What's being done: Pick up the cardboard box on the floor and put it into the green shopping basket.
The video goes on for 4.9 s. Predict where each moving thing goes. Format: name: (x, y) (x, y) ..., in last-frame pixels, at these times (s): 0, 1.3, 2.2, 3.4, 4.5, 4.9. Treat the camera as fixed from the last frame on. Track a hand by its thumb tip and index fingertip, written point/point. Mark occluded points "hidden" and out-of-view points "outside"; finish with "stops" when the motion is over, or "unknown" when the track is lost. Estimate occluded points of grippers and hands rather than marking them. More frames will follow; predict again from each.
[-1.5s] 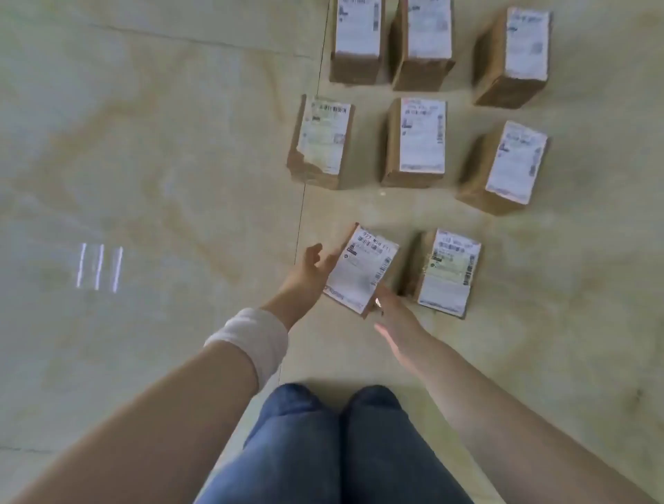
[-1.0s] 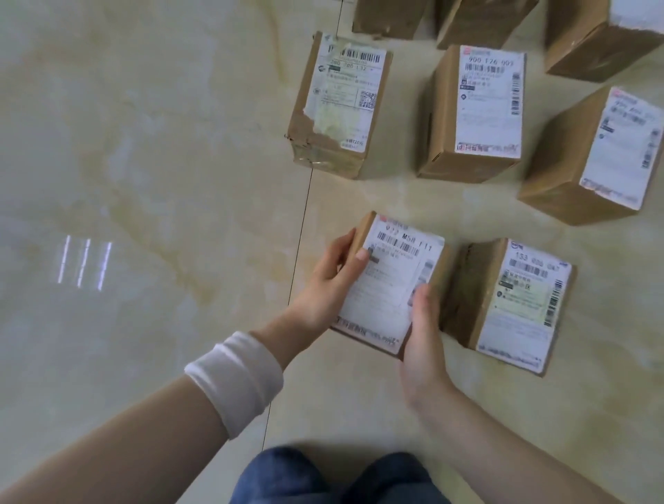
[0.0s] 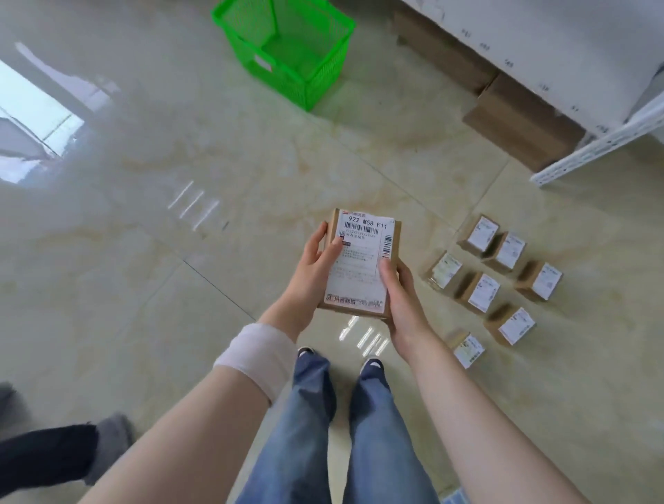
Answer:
small cardboard box with white label: (360, 262) outside (303, 38) (317, 52) stops
left hand: (341, 240)/(328, 222) outside (306, 27)/(306, 31) (301, 44)/(302, 55) outside/(312, 5) (357, 85)/(358, 99)
right hand: (380, 258)/(377, 254) outside (307, 32)/(312, 44) (329, 64)/(325, 72) outside/(323, 8) (370, 94)/(373, 103)

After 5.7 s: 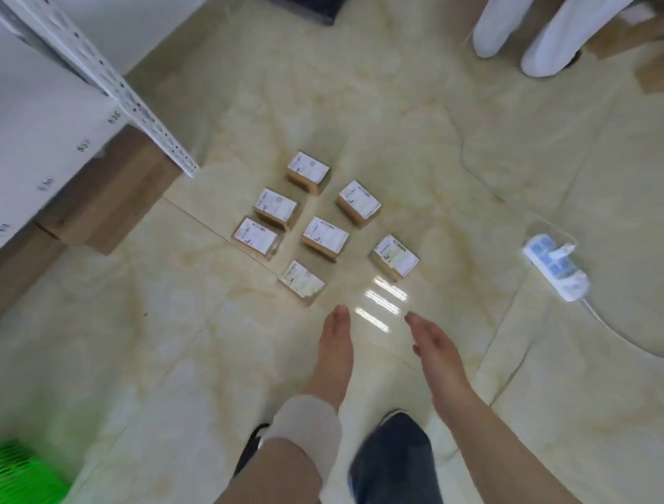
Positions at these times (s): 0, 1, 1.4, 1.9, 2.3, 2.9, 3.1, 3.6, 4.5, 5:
small cardboard box with yellow-stained label: (395, 258) (395, 258) (395, 258) (395, 253) (419, 235) outside outside outside outside outside
left hand: (343, 303)/(339, 302) (401, 233)/(394, 238) (387, 259)/(372, 268) (378, 254)/(368, 251) (397, 237)/(374, 237) outside outside unknown
right hand: (414, 312)/(408, 309) (464, 185)/(456, 190) (410, 238)/(406, 245) (390, 238)/(383, 247) (417, 208)/(399, 221) outside outside unknown

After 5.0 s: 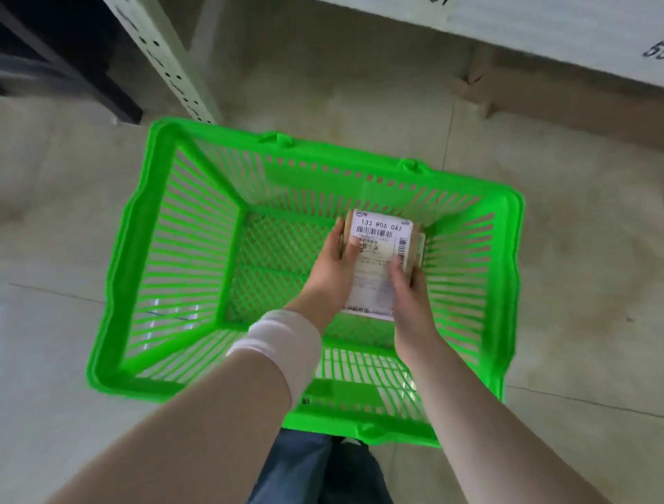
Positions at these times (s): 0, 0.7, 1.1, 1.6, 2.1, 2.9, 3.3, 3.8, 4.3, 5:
small cardboard box with yellow-stained label: (379, 264) (378, 268) (397, 254) (407, 236) (398, 240) stops
left hand: (356, 233)/(342, 213) (375, 231)/(360, 216) (359, 251)/(351, 244) (374, 250)/(354, 233) outside unknown
right hand: (386, 254)/(386, 250) (385, 273)/(388, 290) (428, 246)/(442, 254) (427, 241)/(471, 231) unknown

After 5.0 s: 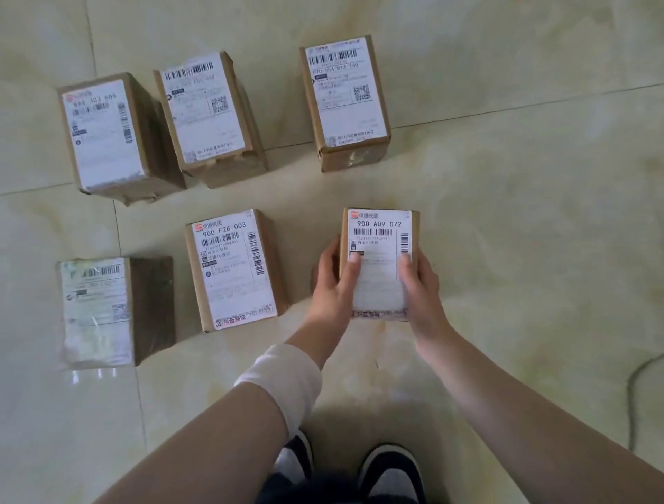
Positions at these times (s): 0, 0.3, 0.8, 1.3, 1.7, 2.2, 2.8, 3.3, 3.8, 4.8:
small cardboard box with white label: (380, 264) (422, 287) hidden hidden hidden hidden hidden outside outside outside
left hand: (357, 253)/(346, 241) (390, 266)/(351, 226) unknown
right hand: (395, 256)/(382, 248) (456, 268)/(431, 256) unknown

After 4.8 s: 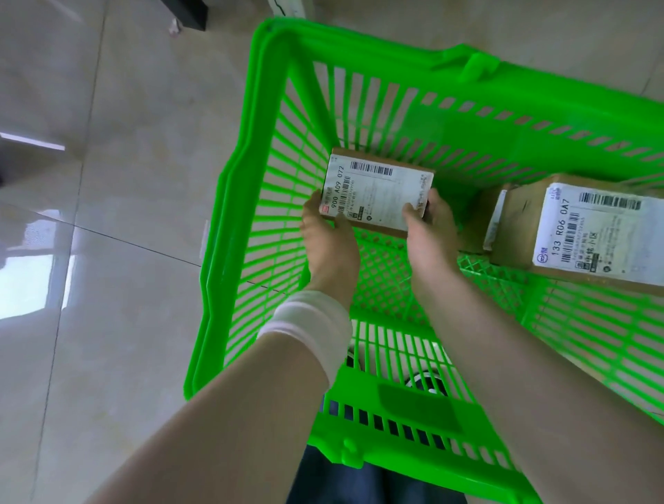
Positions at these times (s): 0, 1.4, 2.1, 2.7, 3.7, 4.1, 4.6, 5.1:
small cardboard box with white label: (377, 193) (354, 186) stops

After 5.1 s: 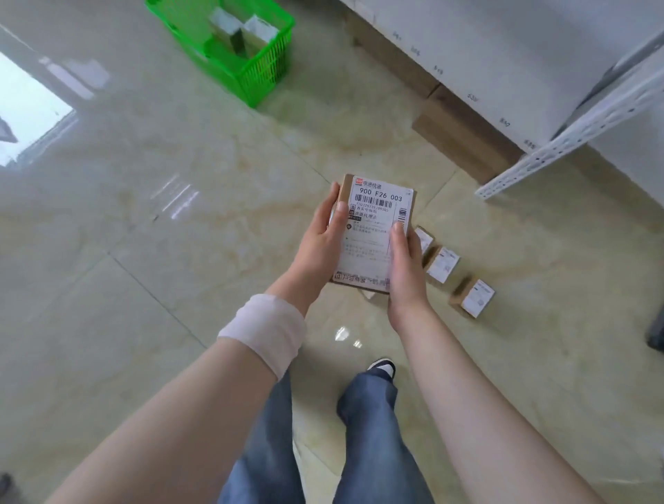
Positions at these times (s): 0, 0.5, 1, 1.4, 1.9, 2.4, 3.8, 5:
small cardboard box with white label: (372, 234) (115, 121) outside outside outside outside outside outside
left hand: (347, 198)/(340, 179) (64, 87)/(77, 80) outside outside outside outside outside/(211, 4) outside
right hand: (394, 221)/(391, 216) (138, 103)/(160, 112) outside outside outside (229, 1)/(228, 7) (241, 3)/(239, 15) outside

